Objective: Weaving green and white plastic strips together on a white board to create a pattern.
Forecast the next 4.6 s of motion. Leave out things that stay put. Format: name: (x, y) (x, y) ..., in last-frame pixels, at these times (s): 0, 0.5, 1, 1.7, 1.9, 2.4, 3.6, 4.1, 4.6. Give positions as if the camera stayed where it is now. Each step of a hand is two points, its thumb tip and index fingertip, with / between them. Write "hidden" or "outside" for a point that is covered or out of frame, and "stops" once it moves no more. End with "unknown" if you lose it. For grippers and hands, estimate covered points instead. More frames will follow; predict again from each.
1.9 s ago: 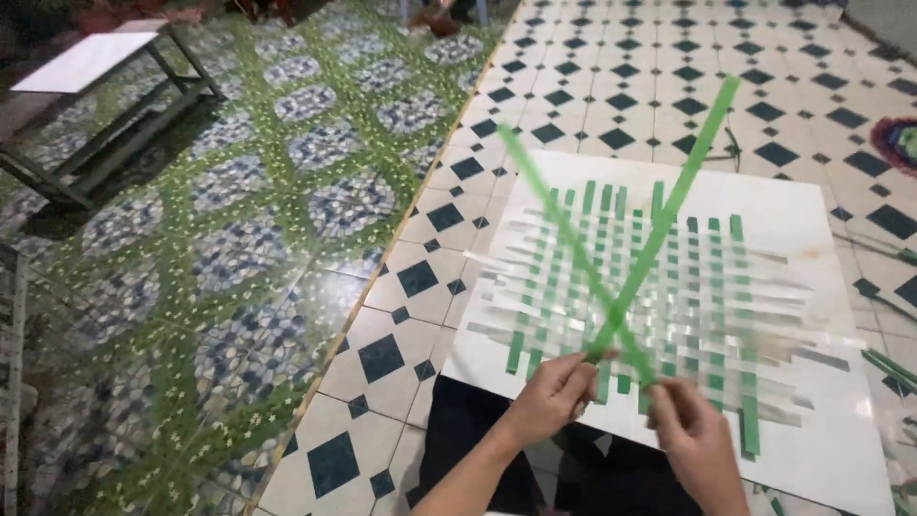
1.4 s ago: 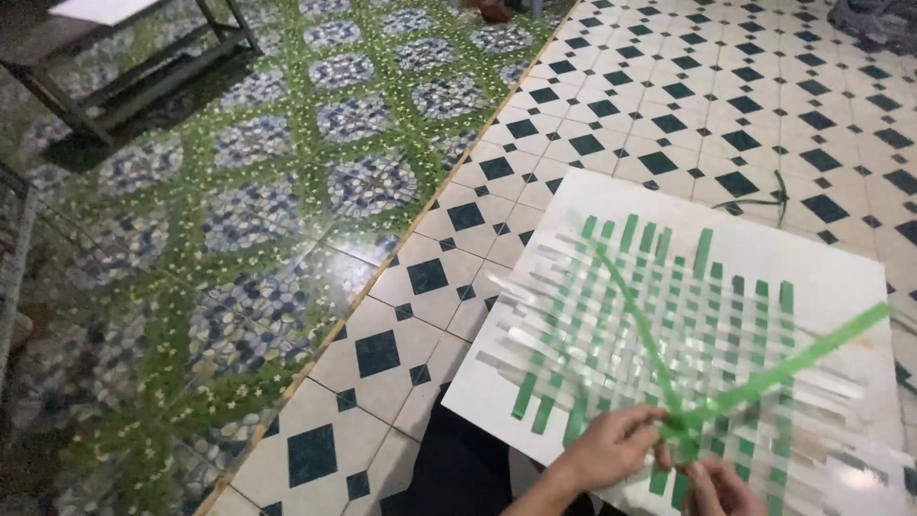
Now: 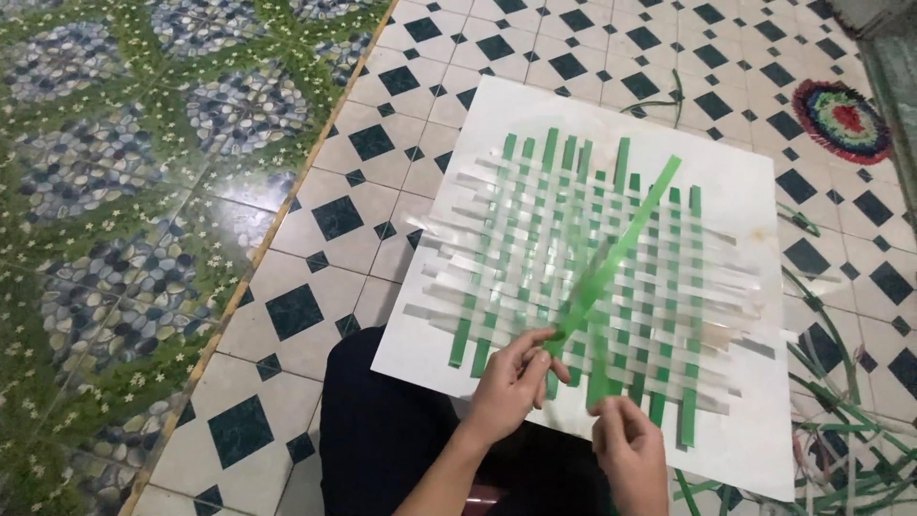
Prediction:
green plastic strip: (616, 255) (606, 253) (586, 231) (770, 303) hidden hidden (634, 312) (635, 259) (684, 301)
green plastic strip: (595, 322) (641, 320) (700, 313) (665, 330) (699, 417) (755, 344) (661, 420) (801, 361) (641, 309)
left hand: (548, 353)/(560, 331) (557, 354)/(563, 319) (542, 359)/(562, 339) (584, 415)/(593, 369) (576, 409)/(578, 359) (589, 411)/(589, 363) (592, 418)/(610, 380) (567, 403)/(582, 368) (568, 403)/(587, 388)
right hand: (607, 398)/(591, 422) (632, 408)/(616, 431) (675, 434)/(650, 448) (669, 467)/(645, 499) (677, 471)/(649, 503) (688, 481)/(657, 515) (645, 477)/outside (698, 487)/(666, 514) (674, 478)/(664, 514)

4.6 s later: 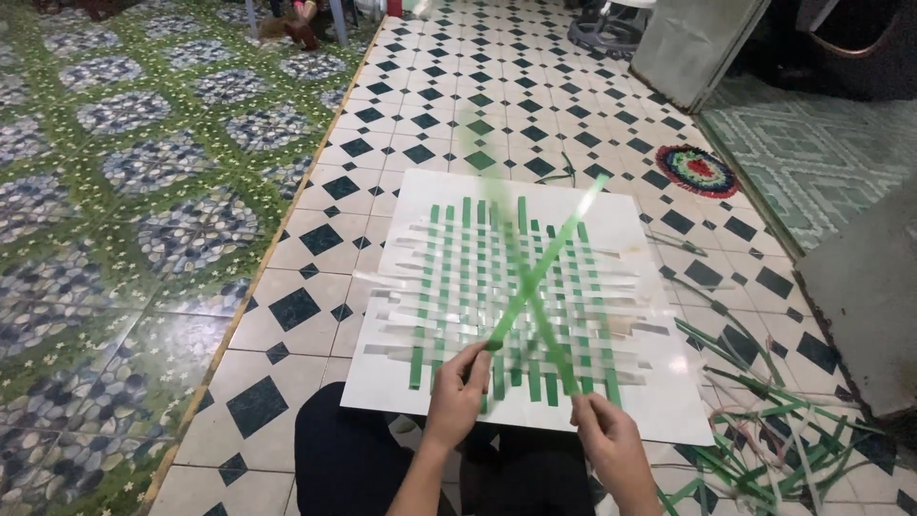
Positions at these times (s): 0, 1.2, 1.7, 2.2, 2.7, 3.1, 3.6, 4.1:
green plastic strip: (545, 265) (522, 280) (524, 269) (518, 276) (520, 283) (522, 286) (533, 279) (532, 279)
green plastic strip: (527, 284) (602, 303) (571, 293) (533, 338) (540, 309) (543, 304) (530, 309) (516, 356)
left hand: (488, 354)/(502, 346) (476, 354)/(489, 345) stops
right hand: (577, 398)/(579, 431) (613, 397)/(618, 432) (601, 398)/(593, 413) (565, 401)/(565, 436) (565, 408)/(557, 423) (568, 406)/(554, 420) (568, 405)/(551, 419) (559, 408)/(548, 427)

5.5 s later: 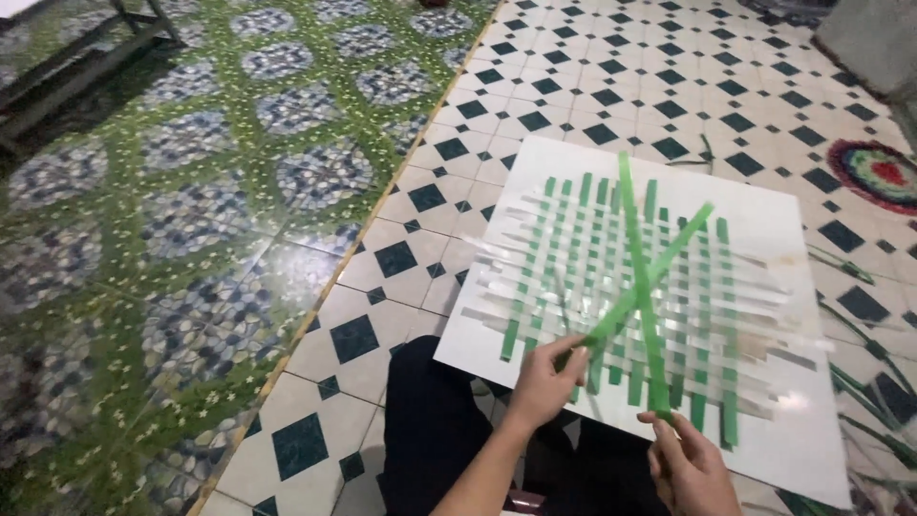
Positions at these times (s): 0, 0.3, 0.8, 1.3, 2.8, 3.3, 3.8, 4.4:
green plastic strip: (649, 275) (647, 282) (655, 278) (645, 285) (648, 281) (646, 277) (643, 281) (623, 297)
green plastic strip: (642, 294) (615, 312) (657, 341) (645, 345) (649, 339) (606, 322) (637, 341) (615, 347)
left hand: (587, 349)/(589, 334) (588, 350)/(590, 332) (590, 351)/(591, 333) (592, 351)/(593, 334) (588, 350)/(590, 333) (587, 349)/(588, 333) (583, 350)/(585, 335) (570, 354)/(571, 343)
right hand: (656, 418)/(634, 423) (655, 416)/(648, 459) (668, 420)/(652, 435) (654, 422)/(642, 450) (658, 415)/(650, 447) (658, 415)/(649, 447) (663, 415)/(664, 453) (644, 418)/(637, 448)

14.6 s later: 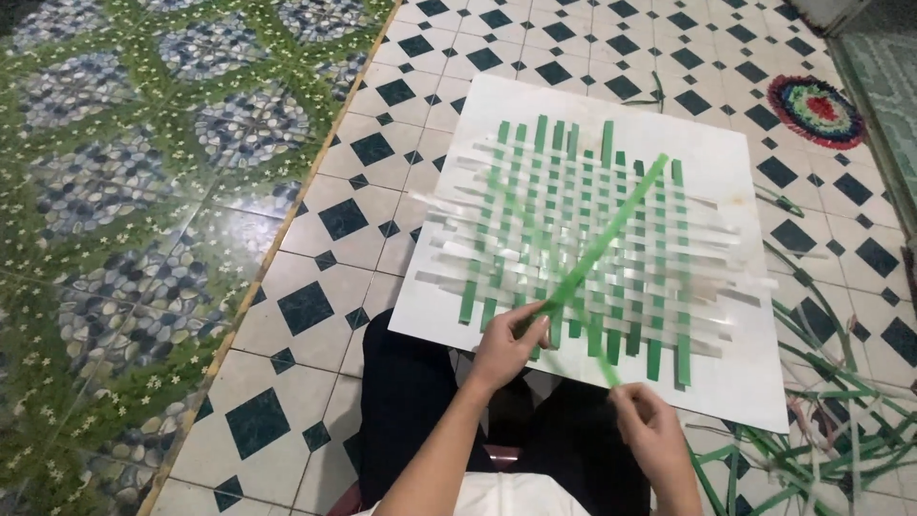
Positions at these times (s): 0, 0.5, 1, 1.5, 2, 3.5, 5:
green plastic strip: (608, 235) (600, 240) (592, 239) (588, 241) (597, 238) (591, 241) (595, 224)
green plastic strip: (566, 294) (613, 279) (564, 283) (584, 341) (607, 303) (572, 325) hidden
left hand: (547, 320)/(548, 300) (543, 318)/(545, 300) (542, 319)/(546, 300) (542, 321)/(544, 302) (539, 321)/(541, 302) (538, 321)/(538, 300) (538, 292)/(537, 284)

